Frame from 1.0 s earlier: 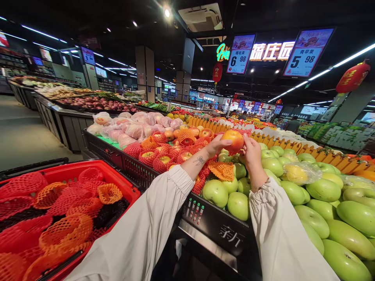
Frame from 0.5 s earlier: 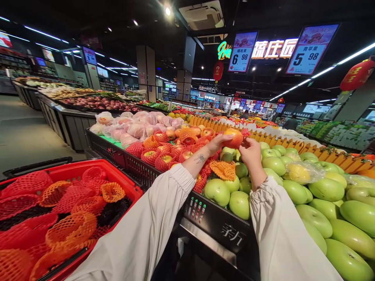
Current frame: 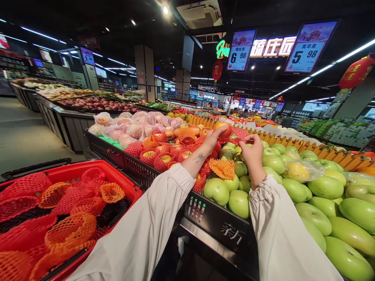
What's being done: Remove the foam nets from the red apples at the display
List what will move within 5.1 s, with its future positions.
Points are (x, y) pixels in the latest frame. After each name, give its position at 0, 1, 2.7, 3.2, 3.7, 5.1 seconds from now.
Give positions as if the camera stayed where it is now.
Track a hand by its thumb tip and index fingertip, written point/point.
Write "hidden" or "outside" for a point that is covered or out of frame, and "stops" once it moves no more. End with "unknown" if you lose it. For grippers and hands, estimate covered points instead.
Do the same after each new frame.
red-yellow apple: (223, 130) (229, 135) (232, 143) (223, 133) (228, 139) (233, 145)
red foam net: (238, 137) (240, 142) (232, 149) (229, 142) (235, 139) (239, 142)
left hand: (228, 126)/(227, 129) (233, 131)/(233, 135) (238, 147)/(231, 144) (231, 133)/(220, 133) (232, 146)/(226, 136) (229, 132)/(229, 136)
right hand: (240, 142)/(245, 141) (237, 142)/(243, 140) (233, 149)/(235, 138) (234, 149)/(236, 151) (235, 138)/(238, 141) (229, 137)/(244, 137)

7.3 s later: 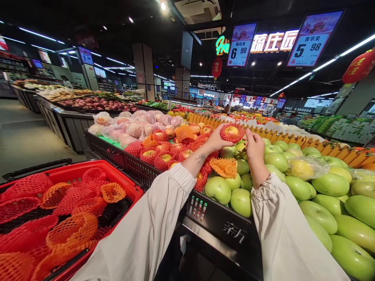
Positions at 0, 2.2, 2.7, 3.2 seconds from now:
red-yellow apple: (232, 133) (235, 138) (238, 138) (239, 138)
red foam net: (233, 133) (236, 137) (239, 137) (240, 136)
left hand: (234, 145)/(232, 125) (229, 134)/(230, 131) (233, 142)/(237, 133) (239, 137)/(237, 133)

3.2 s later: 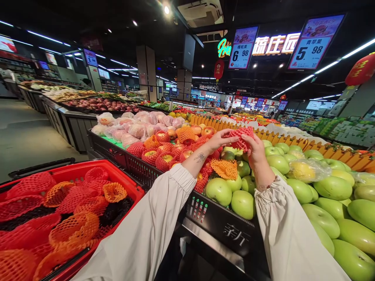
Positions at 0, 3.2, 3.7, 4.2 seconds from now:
red-yellow apple: (240, 140) (225, 137) stops
red foam net: (241, 138) (225, 136) stops
apple in orange foam net: (186, 136) (188, 134) (180, 124) (179, 133)
left hand: (240, 139)/(238, 134) (193, 133)/(183, 131) (183, 129)/(178, 118) (181, 140)/(183, 127)

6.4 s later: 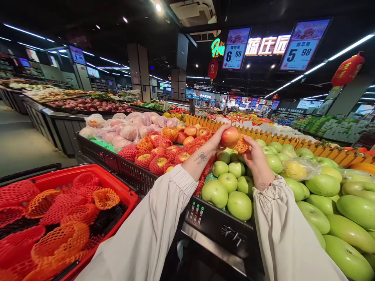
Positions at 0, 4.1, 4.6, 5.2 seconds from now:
orange foam net: (240, 145) (232, 135) (235, 137) (231, 135)
right hand: (241, 136)/(240, 137) (236, 137)/(239, 141) (251, 133)/(249, 134) (232, 141)/(233, 134)

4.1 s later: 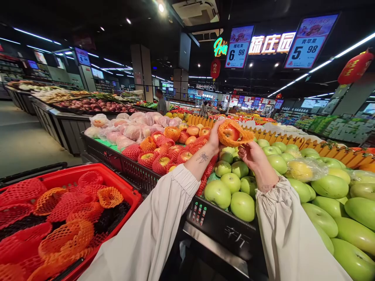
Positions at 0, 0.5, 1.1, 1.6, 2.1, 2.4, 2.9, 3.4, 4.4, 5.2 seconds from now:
orange foam net: (236, 134) (239, 136) (234, 135) (239, 134) (247, 135) (246, 135) (243, 138) (243, 138) (250, 136) (241, 135)
red apple: hidden (233, 136) (232, 135) (238, 134) (247, 136) (247, 136) (243, 139) (243, 139) (250, 136) (239, 134)
right hand: (239, 137)/(243, 140) (255, 132)/(253, 134) (235, 141)/(236, 134) (233, 143)/(240, 130) (239, 143)/(249, 136) (239, 143)/(249, 137) (236, 146)/(243, 136) (240, 142)/(245, 137) (260, 131)/(253, 136) (261, 134)/(254, 139)

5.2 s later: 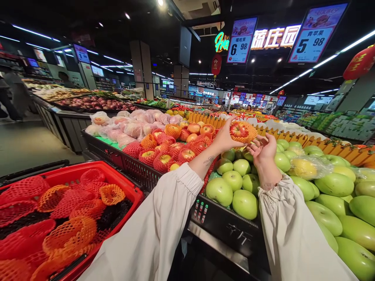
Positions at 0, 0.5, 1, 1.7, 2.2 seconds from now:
orange foam net: (243, 132) (242, 139) (214, 123) (182, 136) hidden
red apple: (241, 131) (241, 137) (213, 123) (182, 136) hidden
left hand: (248, 145)/(240, 118) (246, 150)/(245, 128) (211, 132)/(216, 114) (182, 143)/(183, 130) (193, 132)/(191, 130)
right hand: (263, 131)/(256, 136) (253, 125)/(243, 130) (245, 129)/(247, 127) (235, 132)/(242, 126) (235, 132)/(241, 127)

